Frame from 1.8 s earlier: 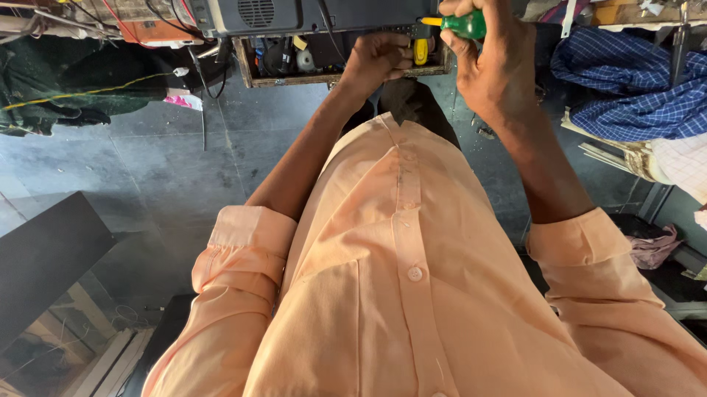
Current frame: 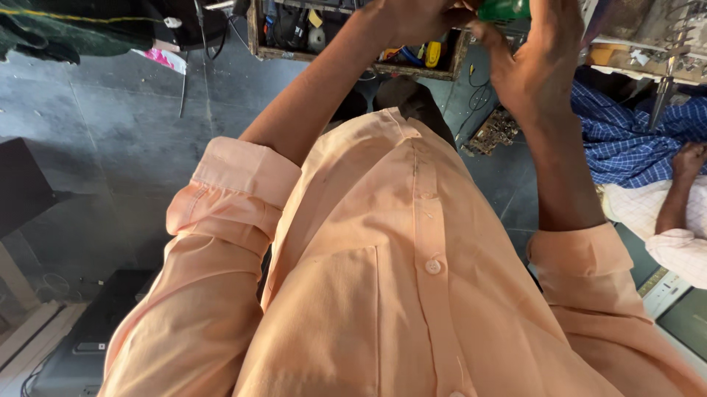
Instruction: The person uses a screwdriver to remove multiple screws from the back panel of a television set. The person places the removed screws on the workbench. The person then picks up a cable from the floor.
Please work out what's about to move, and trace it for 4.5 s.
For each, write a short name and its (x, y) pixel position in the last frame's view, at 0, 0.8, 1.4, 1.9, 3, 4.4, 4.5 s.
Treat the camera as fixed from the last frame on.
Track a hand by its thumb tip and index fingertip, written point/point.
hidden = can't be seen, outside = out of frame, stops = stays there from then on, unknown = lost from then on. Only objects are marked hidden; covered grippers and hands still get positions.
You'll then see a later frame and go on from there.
green-handled screwdriver with yellow shaft: (499, 10) (491, 24) (498, 21) outside outside outside outside
left hand: (472, 19)/(477, 10) (441, 52)/(449, 41) (445, 50)/(448, 30) (451, 59)/(456, 52) outside outside outside
right hand: (475, 25)/outside (469, 26)/outside (486, 18)/(516, 10) outside outside outside outside

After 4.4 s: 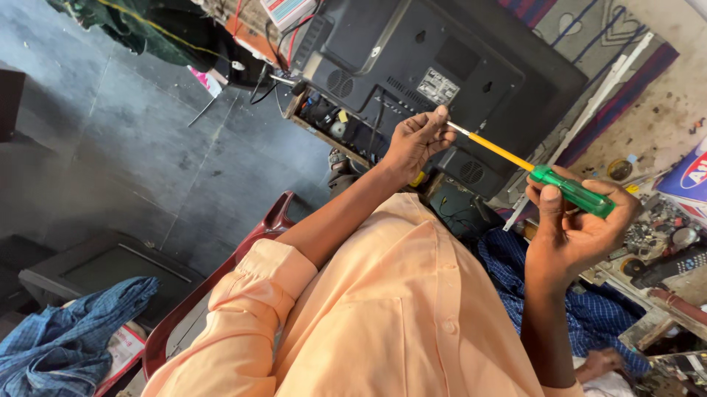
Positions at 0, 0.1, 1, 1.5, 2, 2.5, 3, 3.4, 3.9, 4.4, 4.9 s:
green-handled screwdriver with yellow shaft: (538, 172) (529, 167) (411, 115) (407, 110) (414, 109) (418, 112) (411, 102) (425, 118) (441, 138) (444, 128) (535, 155)
left hand: (439, 109)/(445, 122) (435, 113)/(442, 122) (375, 107)/(405, 119) (379, 107)/(410, 119) (407, 119)/(404, 99) (419, 117)/(418, 111) (409, 110)/(413, 109) (387, 137)/(390, 128) (386, 131)/(384, 122) (372, 109)/(380, 121) (381, 125)/(386, 127)
right hand: (552, 182)/(588, 187) (539, 177)/(573, 180) (414, 122)/(419, 106) (409, 117)/(410, 100) (405, 113)/(423, 103) (418, 106)/(438, 106) (411, 113)/(426, 96) (421, 124)/(420, 98) (422, 135)/(433, 107) (427, 136)/(443, 115) (514, 149)/(554, 142)

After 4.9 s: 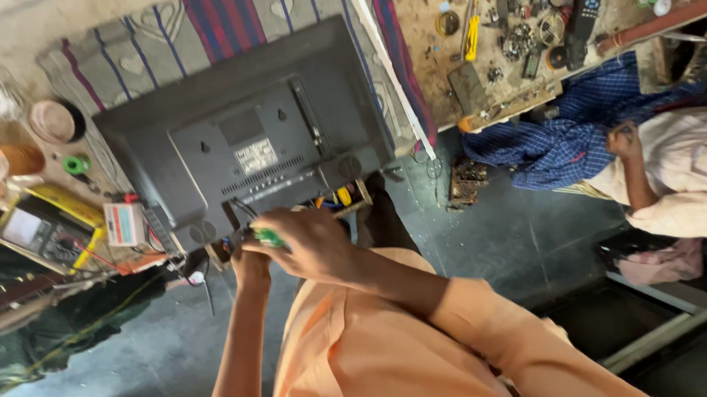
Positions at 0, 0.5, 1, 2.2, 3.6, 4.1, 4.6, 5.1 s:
green-handled screwdriver with yellow shaft: (265, 236) (444, 167) (494, 131) (500, 109) (523, 112) stops
left hand: (256, 235)/(263, 229) (364, 140)/(362, 141) (408, 13)/outside outside (458, 76)/(453, 75) (456, 83)/(459, 82) (454, 84)/(457, 84) (455, 72)/(463, 69)
right hand: (251, 250)/(259, 221) (444, 173)/(469, 149) (492, 138)/(517, 113) (503, 116)/(526, 91) (531, 114)/(555, 100) stops

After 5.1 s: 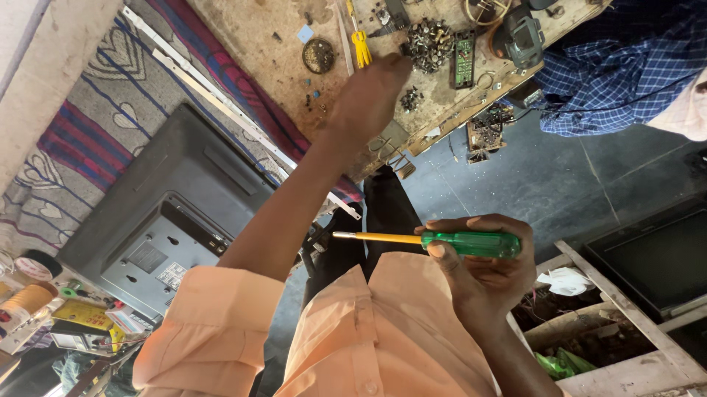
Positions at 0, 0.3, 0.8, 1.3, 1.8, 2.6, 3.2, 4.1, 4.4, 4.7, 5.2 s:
green-handled screwdriver with yellow shaft: (428, 239) (428, 238) (428, 236) (433, 233) (433, 232) (386, 242) (314, 305) (303, 321) (281, 329) (262, 328) (262, 319)
left hand: (387, 86)/(399, 77) (380, 81)/(388, 76) (382, 88)/(398, 84) (398, 83)/(401, 80) (405, 91)/(413, 88) (250, 215)/(255, 202) (284, 243)/(290, 242) (280, 236)/(292, 239) (282, 243)/(292, 240) (283, 242)/(296, 237) (285, 236)/(300, 230)
right hand: (439, 239)/(474, 220) (441, 239)/(476, 219) (441, 238)/(475, 215) (443, 235)/(480, 214) (445, 235)/(482, 214) (394, 243)/(452, 221) (315, 312)/(349, 302) (302, 329)/(328, 330) (286, 334)/(295, 344) (270, 327)/(266, 344) (270, 318)/(267, 332)

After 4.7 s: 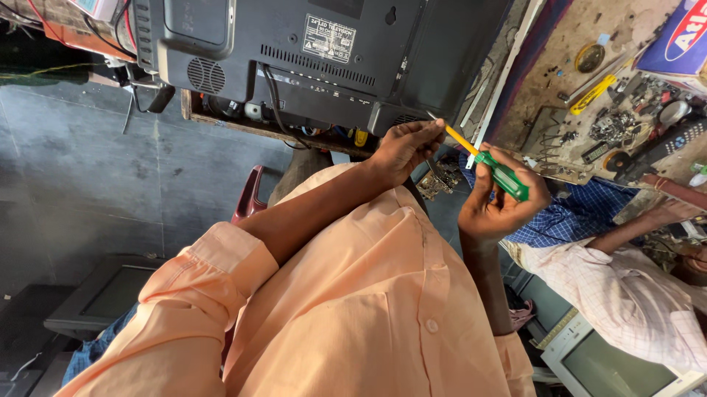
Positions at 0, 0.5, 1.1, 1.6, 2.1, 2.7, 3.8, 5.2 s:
green-handled screwdriver with yellow shaft: (483, 158) (477, 152) (474, 145) (480, 129) (500, 127) (499, 130) (495, 118) (494, 97)
left hand: (438, 124)/(442, 131) (438, 123)/(443, 131) (444, 131)/(440, 138) (469, 124)/(470, 118) (479, 124)/(480, 116) (484, 111)/(467, 102) (429, 53)/(450, 53) (276, 75)/(284, 83)
right hand: (484, 163)/(519, 166) (478, 158)/(511, 160) (475, 151)/(509, 146) (498, 142)/(539, 107) (526, 125)/(554, 147) (519, 141)/(538, 138) (500, 123)/(528, 104) (498, 94)/(533, 84)

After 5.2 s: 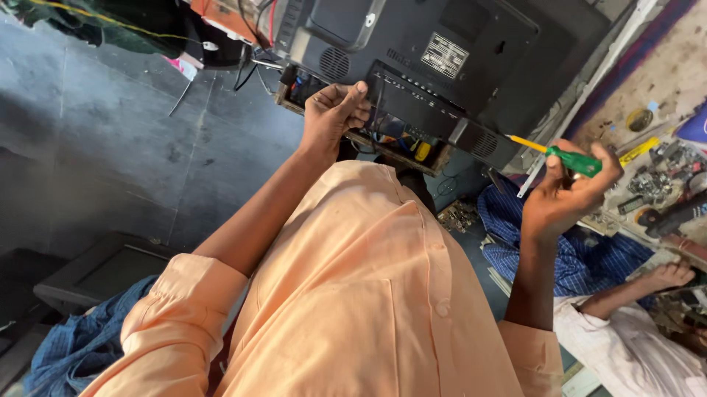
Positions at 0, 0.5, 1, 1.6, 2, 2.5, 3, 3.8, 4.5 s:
green-handled screwdriver with yellow shaft: (553, 152) (564, 135) (437, 62) (403, 35) (367, 25) (361, 24) (338, 6) outside outside
left hand: (361, 84)/(362, 93) (352, 72)/(360, 79) (348, 49)/(359, 52) (351, 43)/(364, 38) (348, 41)/(363, 37) (346, 40)/(363, 38) (343, 36)/(345, 34) (351, 20)/(343, 7) (340, 14)/(338, 1)
right hand: (558, 150)/(592, 150) (579, 139)/(634, 142) (449, 57)/(496, 50) (409, 31)/(450, 20) (371, 31)/(393, 8) (366, 28)/(387, 6) (344, 16)/outside outside outside

